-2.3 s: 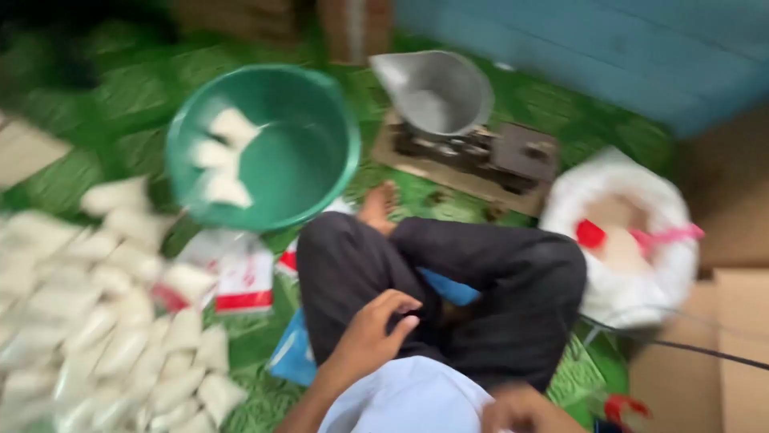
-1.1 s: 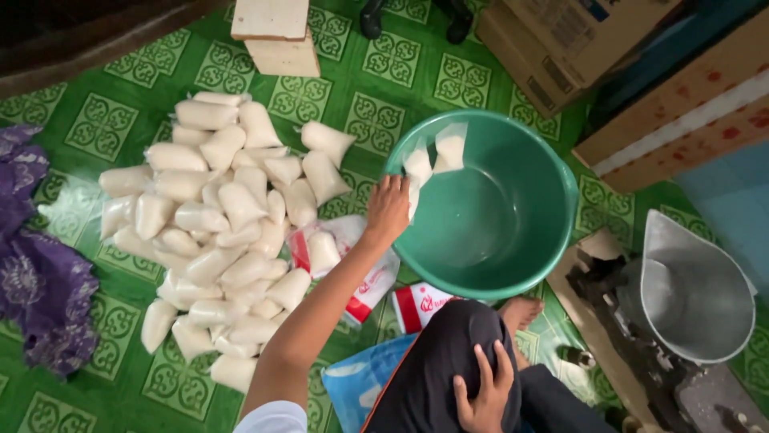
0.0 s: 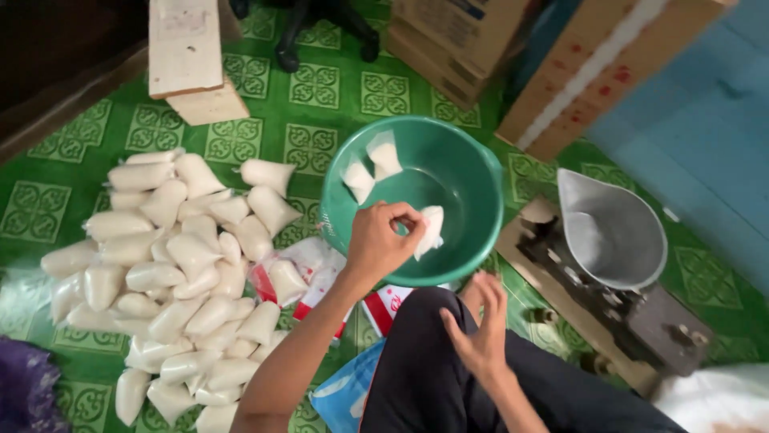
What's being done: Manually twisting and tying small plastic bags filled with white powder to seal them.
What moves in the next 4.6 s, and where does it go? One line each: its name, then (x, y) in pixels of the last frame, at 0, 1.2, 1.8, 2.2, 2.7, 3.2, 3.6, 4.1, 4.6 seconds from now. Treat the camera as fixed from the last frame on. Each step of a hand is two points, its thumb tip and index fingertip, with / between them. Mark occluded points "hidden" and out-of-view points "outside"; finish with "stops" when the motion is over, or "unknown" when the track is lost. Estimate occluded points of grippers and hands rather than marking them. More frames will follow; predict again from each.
small clear plastic bag of white powder: (428, 230) outside outside outside outside outside outside outside outside
left hand: (420, 226)/(418, 229) outside outside outside outside outside outside outside outside
right hand: (443, 316)/(475, 281) outside outside outside outside outside outside outside outside

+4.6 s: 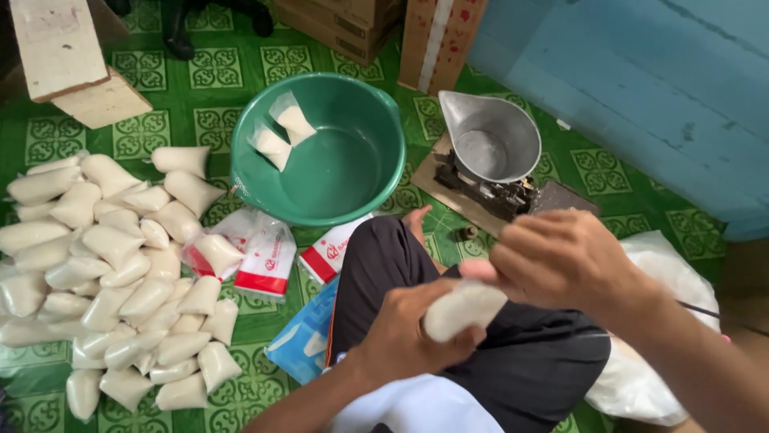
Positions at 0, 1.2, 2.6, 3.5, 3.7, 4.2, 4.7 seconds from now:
small clear plastic bag of white powder: (463, 309) (444, 275) (394, 279) (383, 264) (383, 237) (386, 233) (377, 230)
left hand: (476, 335)/(472, 296) (465, 331)/(460, 251) (426, 291)/(405, 287) (407, 278)/(395, 240) (386, 238)/(382, 220) (383, 223)/(378, 222) (375, 231)/(376, 203)
right hand: (465, 254)/(525, 271) (456, 245)/(436, 233) (391, 242)/(431, 259) (387, 239)/(409, 243) (383, 219)/(398, 225) (403, 211)/(401, 200) (386, 218)/(387, 219)

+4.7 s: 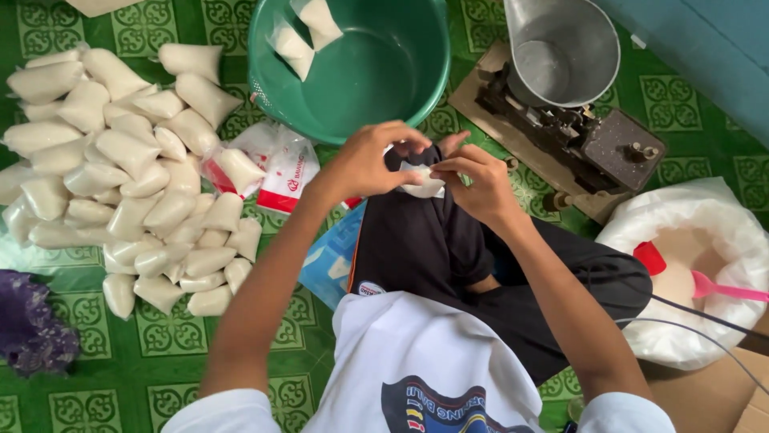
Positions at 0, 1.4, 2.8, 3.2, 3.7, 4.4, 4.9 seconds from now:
small clear plastic bag of white powder: (423, 182) (432, 187) (428, 221) (434, 230) (433, 220) (433, 230) (430, 229)
left hand: (422, 184)/(425, 150) (407, 192)/(402, 183) (408, 204)/(400, 209) (406, 212)/(422, 213) (415, 211)/(408, 207) (420, 222)/(405, 228) (427, 223)/(425, 248)
right hand: (433, 168)/(435, 169) (432, 203)/(437, 163) (441, 214)/(452, 210) (452, 222)/(458, 219) (450, 212)/(458, 212) (453, 226)/(465, 232) (440, 225)/(448, 246)

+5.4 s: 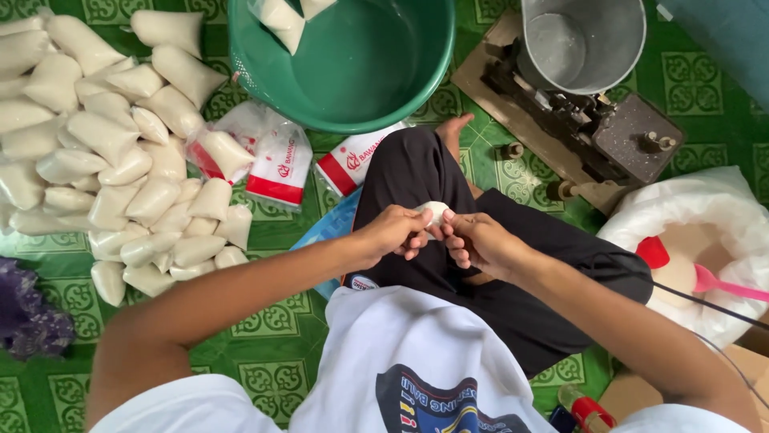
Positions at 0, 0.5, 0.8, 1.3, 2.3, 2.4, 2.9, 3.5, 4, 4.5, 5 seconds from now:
small clear plastic bag of white powder: (434, 219) (448, 212) (538, 202) outside (521, 338) (521, 340) (529, 309) outside (459, 211) (391, 160) (397, 160)
left hand: (432, 212)/(437, 236) (444, 215)/(438, 237) (540, 206)/(499, 217) outside/(749, 411) (509, 322)/(454, 315) (506, 323)/(452, 322) (552, 291)/(502, 305) outside/(723, 419) (449, 206)/(427, 214) (377, 143)/(383, 170) (388, 148)/(394, 168)
right hand: (444, 212)/(447, 233) (458, 221)/(449, 231) (528, 227)/(541, 229) (684, 341)/(679, 352) (574, 316)/(581, 301) (567, 324)/(589, 322) (575, 299)/(579, 343) (599, 285)/(596, 298) (476, 202)/(483, 223) (417, 144)/(418, 165) (413, 154)/(415, 168)

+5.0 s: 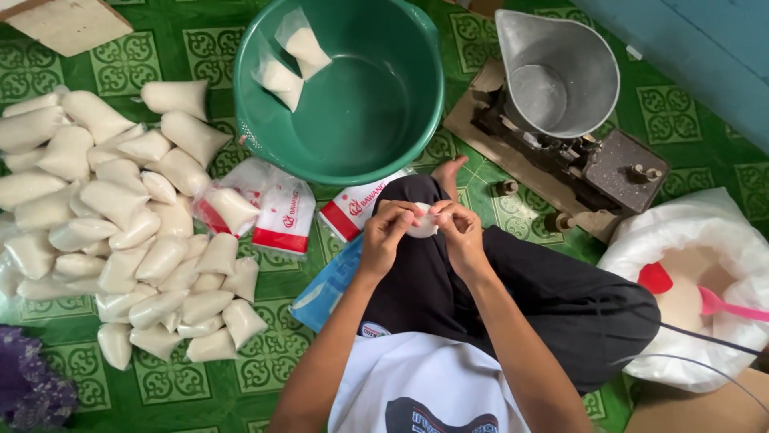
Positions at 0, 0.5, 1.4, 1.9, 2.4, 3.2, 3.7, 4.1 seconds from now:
small clear plastic bag of white powder: (421, 221) (425, 231) (432, 240) (431, 232) (434, 226) (429, 227) (440, 208) (444, 224)
left hand: (413, 214)/(419, 230) (422, 226)/(431, 225) (437, 235)/(433, 231) (438, 227)/(427, 221) (439, 220)/(428, 206) (436, 220)/(424, 211) (430, 225)/(437, 220) (441, 223)/(440, 224)
right hand: (434, 215)/(436, 225) (435, 227)/(434, 224) (436, 226)/(439, 218) (438, 227)/(436, 219) (443, 217)/(442, 216) (442, 222)/(448, 226) (444, 222)/(453, 229) (448, 236)/(453, 237)

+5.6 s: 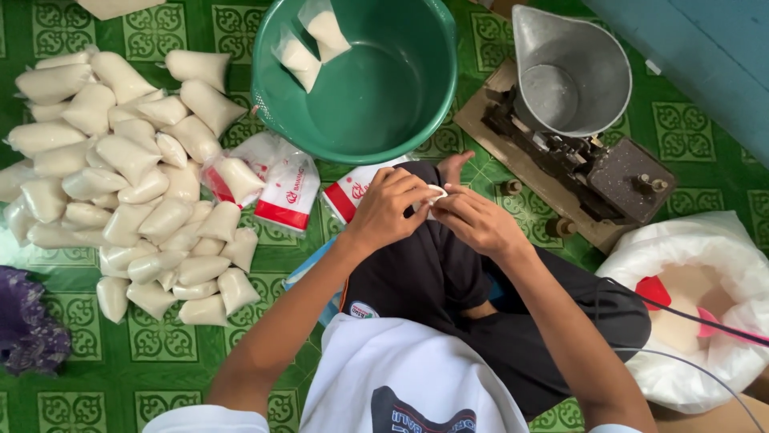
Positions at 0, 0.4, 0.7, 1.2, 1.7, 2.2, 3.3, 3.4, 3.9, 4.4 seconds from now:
small clear plastic bag of white powder: (434, 200) (430, 199) (428, 201) (424, 200) (422, 198) (417, 194) (416, 214) (415, 214) (417, 219) (423, 217)
left hand: (431, 203)/(432, 199) (429, 202)/(428, 202) (424, 204)/(422, 203) (418, 205)/(412, 205) (417, 195)/(405, 197) (401, 179)/(401, 188) (414, 215)/(407, 215) (418, 213)/(407, 216) (419, 203)/(408, 213) (427, 210)/(414, 214)
right hand: (437, 213)/(439, 212) (434, 214)/(435, 215) (433, 207)/(439, 214) (428, 202)/(434, 200) (424, 199)/(429, 200) (428, 198)/(429, 202) (427, 219)/(425, 225) (424, 220)/(423, 224) (429, 222)/(430, 229) (438, 212)/(436, 216)

